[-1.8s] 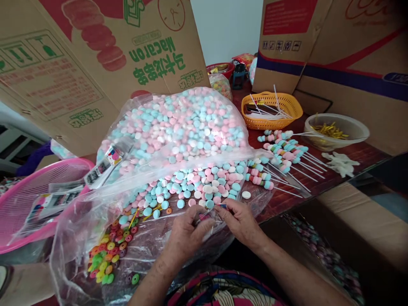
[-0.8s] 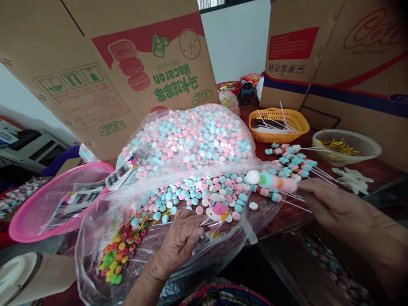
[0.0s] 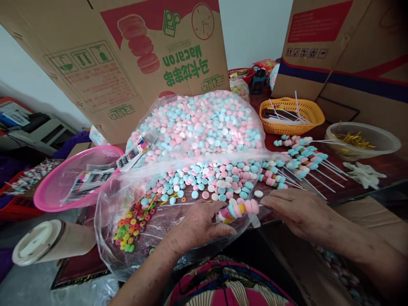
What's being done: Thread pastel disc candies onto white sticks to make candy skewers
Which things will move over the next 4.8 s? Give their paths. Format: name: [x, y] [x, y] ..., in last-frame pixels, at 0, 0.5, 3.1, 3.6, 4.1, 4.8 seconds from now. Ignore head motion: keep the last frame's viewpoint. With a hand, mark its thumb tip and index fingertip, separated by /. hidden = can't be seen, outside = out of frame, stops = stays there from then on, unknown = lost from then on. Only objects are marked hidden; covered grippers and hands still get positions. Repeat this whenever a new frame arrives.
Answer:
pastel candy skewer with pink base: [241, 208] [231, 219] hidden hidden hidden hidden
pastel candy skewer with pink ends: hidden hidden hidden [283, 139] [296, 162] [228, 208]
clear printed candy wrapper: [224, 216] [220, 221] hidden hidden hidden [198, 220]
right hand: [276, 207]/[260, 211] [260, 218]/[258, 223] [303, 130]/[303, 134] [282, 138]/[284, 134] [320, 166]/[313, 175] [260, 202]/[252, 205]

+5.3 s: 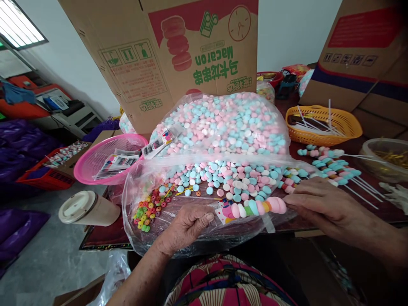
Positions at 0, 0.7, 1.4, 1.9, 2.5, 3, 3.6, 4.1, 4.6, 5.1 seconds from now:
pastel candy skewer with pink ends: [258, 208] [245, 214] [229, 220] [217, 218] [218, 222] [215, 224] [221, 215] [222, 213] [219, 217] [217, 222]
clear printed candy wrapper: [223, 212] [228, 217] [224, 221] [206, 221] [212, 222] [202, 227] [209, 216] [211, 212] [212, 217] [216, 222]
left hand: [213, 218]/[216, 227] [237, 233]/[234, 216] [234, 240]/[229, 222] [202, 238]/[204, 208] [219, 233]/[215, 221] [201, 244]/[208, 224] [209, 219]/[213, 205] [218, 226]/[214, 207] [217, 247]/[225, 202] [219, 251]/[223, 228]
right hand: [296, 204]/[284, 206] [270, 212]/[267, 219] [246, 221]/[246, 225] [237, 216]/[238, 223] [235, 223]/[232, 226] [237, 223]/[236, 228] [246, 217]/[240, 221] [250, 213]/[241, 219] [240, 217]/[235, 219] [239, 219]/[233, 222]

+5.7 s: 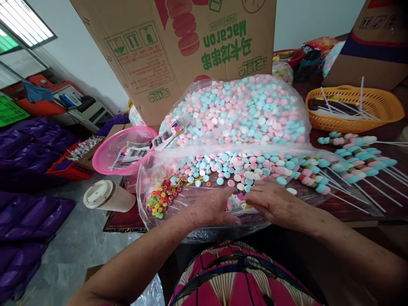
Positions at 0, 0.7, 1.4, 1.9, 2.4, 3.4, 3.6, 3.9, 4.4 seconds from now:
pastel candy skewer with pink ends: [235, 204] [228, 212] [223, 211] [215, 206] [202, 229] [173, 217] [172, 216] [184, 212] [201, 215]
clear printed candy wrapper: [235, 204] [230, 212] [227, 210] [218, 202] [202, 229] [173, 217] [172, 216] [184, 212] [201, 215]
gold twist tie: hidden hidden hidden hidden hidden [188, 186] [193, 184] [204, 182] [206, 199]
left hand: [236, 223]/[238, 195] [231, 241]/[231, 228] [231, 205]/[232, 212] [222, 206]/[224, 204] [219, 215]/[213, 228] [177, 199]/[178, 203] [176, 198]/[177, 203] [189, 194]/[189, 200] unknown
right hand: [248, 200]/[252, 208] [257, 205]/[260, 215] [234, 202]/[238, 210] [220, 208]/[224, 215] [222, 213]/[210, 211] [194, 182]/[194, 185] [201, 180]/[200, 185] [207, 184]/[209, 189] [206, 196]/[208, 201]

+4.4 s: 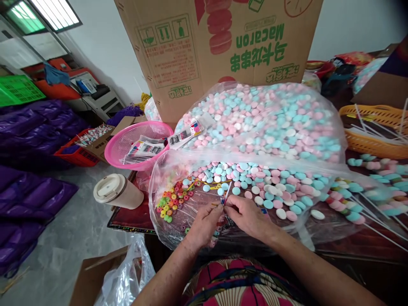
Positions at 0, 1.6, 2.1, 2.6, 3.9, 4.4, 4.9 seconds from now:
pastel candy skewer with pink ends: [218, 226] [239, 186] hidden hidden hidden hidden hidden
pastel candy skewer with blue ends: hidden hidden hidden hidden hidden outside [337, 194]
clear printed candy wrapper: [218, 226] [239, 190] hidden hidden hidden hidden hidden
clear printed candy wrapper: [218, 225] [218, 225] [272, 217] [263, 209] [301, 207] [293, 184] [292, 194]
gold twist tie: [224, 209] [243, 214] hidden hidden hidden hidden hidden
right hand: [225, 206]/[226, 211] [256, 212]/[257, 234] unknown

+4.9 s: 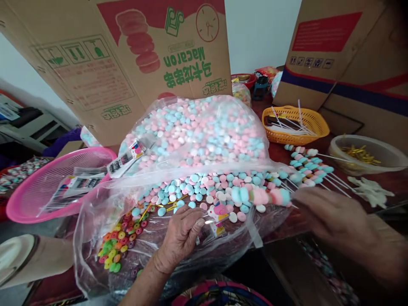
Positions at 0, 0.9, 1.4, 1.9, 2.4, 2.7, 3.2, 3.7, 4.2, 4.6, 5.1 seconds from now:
pastel candy skewer with blue ends: [260, 196] [226, 247] [229, 256] [236, 234] [228, 240] [225, 234] [223, 247] [220, 248] [225, 247] [224, 255] [215, 249]
clear printed candy wrapper: [215, 214] [212, 257] [211, 275] [219, 243] [208, 248] [206, 247] [205, 255] [204, 261] [207, 252] [217, 260] [215, 255]
left hand: [200, 221]/[208, 219] [232, 283]/[231, 253] outside/[233, 280] [221, 247]/[221, 211] [213, 277]/[218, 222] [212, 282]/[218, 259] [211, 269]/[221, 248] [218, 294]/[221, 267] [222, 262]/[224, 244] [231, 288]/[228, 264] [214, 281]/[220, 244]
right hand: [298, 209]/[283, 205] [255, 237]/[248, 245] [257, 239]/[243, 240] [266, 234]/[257, 238] [260, 235]/[254, 243] [257, 235]/[247, 236] [252, 241]/[248, 249] [252, 242]/[241, 244] [257, 246]/[250, 253] [248, 249]/[245, 256] [244, 237]/[236, 243]

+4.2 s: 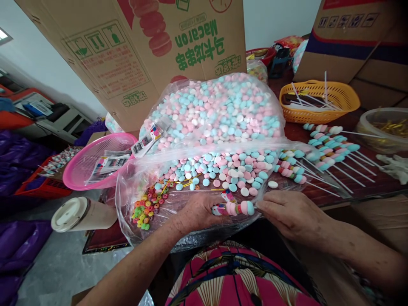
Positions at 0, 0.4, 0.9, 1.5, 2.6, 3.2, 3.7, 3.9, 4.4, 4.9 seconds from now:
pastel candy skewer with blue ends: [236, 208] [236, 214] [228, 211] [214, 213] [180, 240] [153, 233] [158, 236] [156, 237] [154, 237] [186, 222]
clear printed candy wrapper: [221, 209] [229, 215] [228, 211] [217, 212] [180, 240] [153, 233] [158, 236] [156, 237] [154, 237] [186, 222]
gold twist tie: hidden hidden hidden hidden hidden hidden hidden [178, 190] [179, 191] [207, 185]
left hand: [233, 220]/[236, 208] [241, 237]/[239, 223] [227, 233]/[232, 208] [222, 223]/[224, 212] [199, 225]/[199, 232] [164, 221]/[168, 224] [159, 213]/[161, 219] [156, 214]/[159, 218] [153, 215]/[157, 220] [190, 198]/[190, 200]
right hand: [265, 206]/[259, 213] [257, 207]/[254, 214] [254, 201]/[247, 206] [232, 207]/[230, 212] [196, 220]/[188, 216] [173, 189]/[177, 198] [176, 189]/[179, 184] [177, 186]/[179, 184] [180, 184]/[182, 190] [213, 182]/[205, 175]

